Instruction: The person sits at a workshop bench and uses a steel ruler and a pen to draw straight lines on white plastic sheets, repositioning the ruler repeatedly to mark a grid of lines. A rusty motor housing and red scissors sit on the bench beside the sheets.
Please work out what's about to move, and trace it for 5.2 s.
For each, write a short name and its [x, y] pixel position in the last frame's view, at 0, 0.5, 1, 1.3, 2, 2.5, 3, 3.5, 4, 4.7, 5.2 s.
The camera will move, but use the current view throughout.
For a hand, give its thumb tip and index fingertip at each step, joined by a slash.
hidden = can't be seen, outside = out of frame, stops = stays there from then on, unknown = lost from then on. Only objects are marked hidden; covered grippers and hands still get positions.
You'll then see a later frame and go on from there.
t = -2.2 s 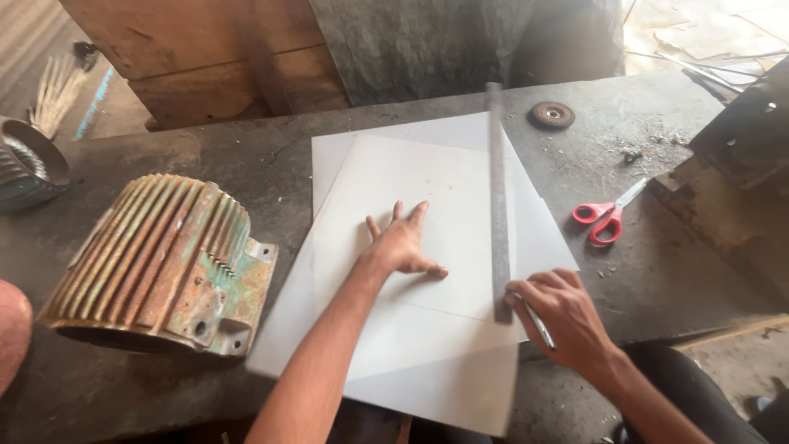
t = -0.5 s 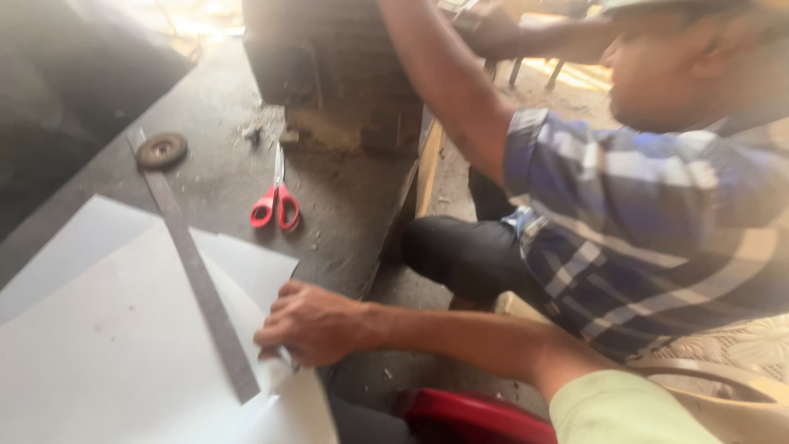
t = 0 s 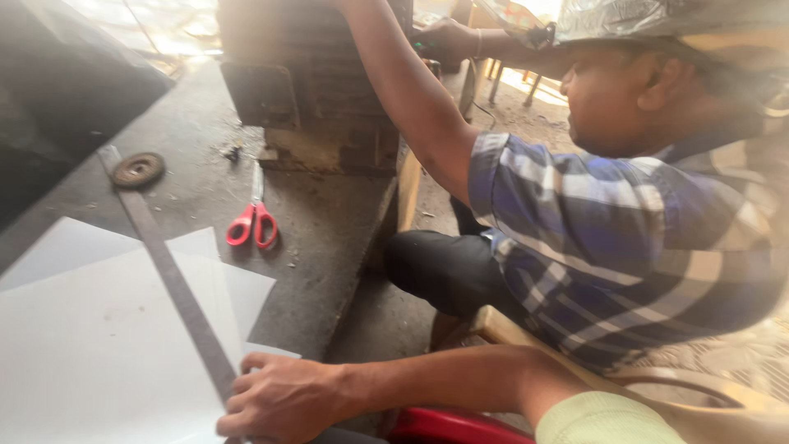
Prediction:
steel ruler: [170, 275] [170, 275] [153, 280] [140, 285] outside outside [62, 439] [101, 405] [107, 394] [107, 390] [101, 392]
pen: [266, 420] outside [314, 345] [315, 349] [327, 398] [259, 325] [335, 394] outside outside stops
translucent white plastic sheet with drawn lines: [111, 358] outside outside outside outside [116, 437] [136, 398] stops
right hand: outside/[236, 433] outside [275, 361]/[268, 318] [284, 363]/[270, 325] [297, 413]/[260, 399] [240, 351]/[208, 319] [297, 415]/[274, 379] outside stops

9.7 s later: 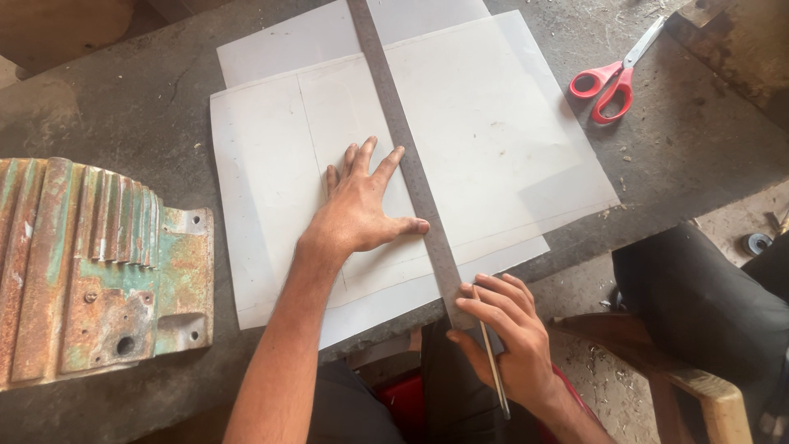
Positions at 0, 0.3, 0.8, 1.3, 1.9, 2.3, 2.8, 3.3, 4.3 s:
pen: [491, 353] [490, 353] [490, 354] [490, 355] [489, 353] [490, 352] [490, 350] [493, 357] [455, 52]
left hand: [432, 235]/[400, 153] [430, 237]/[400, 153] [431, 237]/[400, 153] [431, 238]/[399, 154] [429, 237]/[400, 150] [433, 204]/[399, 134] [423, 196]/[391, 104] [422, 197]/[390, 89] [416, 200]/[388, 88]
right hand: [452, 334]/[461, 302] [452, 335]/[461, 302] [452, 335]/[460, 303] [451, 337]/[459, 304] [452, 334]/[460, 301] [452, 336]/[459, 301] [453, 337]/[460, 302] [453, 340]/[462, 307] [422, 60]/[429, 54]

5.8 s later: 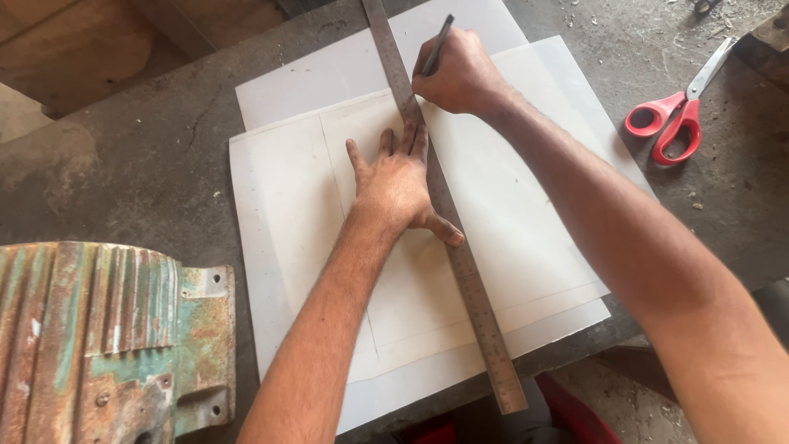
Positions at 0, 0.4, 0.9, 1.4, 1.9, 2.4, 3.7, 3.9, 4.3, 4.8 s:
pen: [435, 48] [443, 47] [438, 39] [449, 61] [460, 85] [491, 181] [481, 140] [456, 80] outside [541, 217]
left hand: [456, 252]/[417, 126] [457, 252]/[418, 129] [457, 251]/[419, 128] [458, 250]/[419, 124] [460, 251]/[424, 128] [463, 251]/[423, 128] [464, 252]/[424, 128] [463, 248]/[424, 124] [460, 238]/[417, 115] [456, 294]/[399, 193]
right hand: [420, 78]/[420, 75] [422, 80]/[422, 78] [417, 68]/[419, 65] [435, 95]/[434, 91] [444, 124]/[446, 118] [470, 218]/[474, 214] [464, 172]/[461, 170] [436, 115]/[438, 110] [396, 8]/[396, 8] [497, 234]/[515, 180]

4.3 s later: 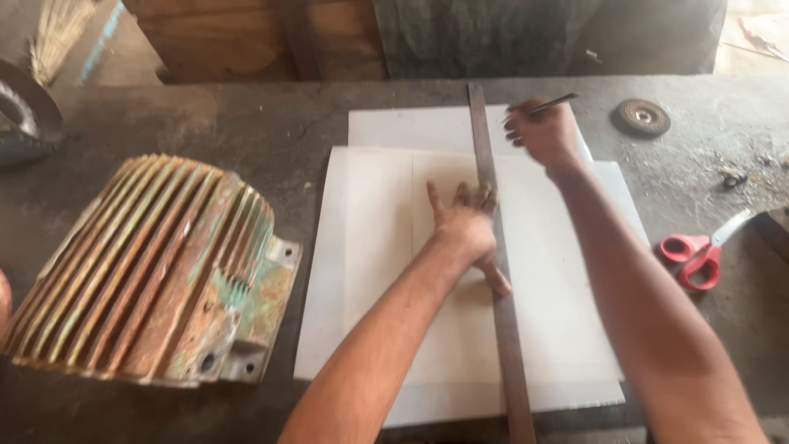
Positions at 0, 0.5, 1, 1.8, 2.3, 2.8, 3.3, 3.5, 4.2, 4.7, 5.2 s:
steel ruler: [497, 243] [492, 249] [492, 249] [508, 238] [514, 250] [501, 249] [483, 257] [496, 258] [557, 295] [578, 281] [509, 270]
pen: [542, 107] [581, 301] [575, 256] [573, 215] [564, 228] [549, 230] [557, 285] [547, 272] [616, 295] [638, 291] [583, 289]
translucent white plastic sheet with drawn lines: [481, 257] [481, 257] [471, 268] [490, 264] [511, 287] [528, 294] [507, 305] [506, 292] [488, 321] [463, 312] [433, 311]
left hand: [500, 298]/[490, 187] [493, 341]/[469, 239] outside/[430, 361] outside/[527, 387] outside/[591, 413] outside/[431, 357] [463, 403]/[440, 333] [467, 402]/[444, 334] [444, 377]/[421, 350] [430, 380]/[403, 326] [395, 390]/[378, 343]
right hand: [505, 105]/[503, 105] [538, 302]/[564, 264] [528, 256]/[572, 219] [522, 218]/[555, 186] [522, 229]/[547, 209] [501, 234]/[526, 206] [529, 289]/[542, 266] [537, 289]/[549, 267] [554, 274]/[552, 273] [589, 254]/[579, 254] [539, 272]/[554, 254]

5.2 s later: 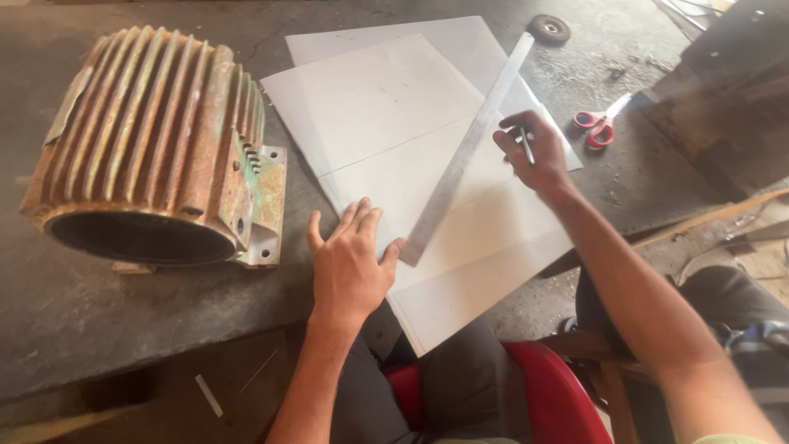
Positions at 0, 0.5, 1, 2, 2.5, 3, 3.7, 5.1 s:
steel ruler: [469, 144] [465, 150] [465, 148] [467, 143] [467, 142] [466, 135] [459, 122] [518, 178]
pen: [526, 144] [470, 159] [466, 159] [467, 157] [475, 152] [480, 164] [455, 129] [519, 192]
translucent white plastic sheet with drawn lines: [413, 185] [412, 183] [416, 184] [430, 181] [430, 181] [436, 175] [440, 178] [456, 212]
left hand: [399, 242]/[375, 210] [398, 241]/[377, 214] [398, 234]/[375, 213] [421, 261]/[391, 236] [416, 252]/[391, 233] [402, 265]/[400, 238] [363, 198]/[352, 172] [396, 265]/[368, 229]
right hand: [493, 138]/[502, 123] [464, 175]/[444, 149] [467, 171]/[442, 153] [468, 162]/[447, 155] [461, 161]/[448, 145] [471, 159]/[454, 153] [453, 120]/[443, 112] [504, 208]/[502, 169]

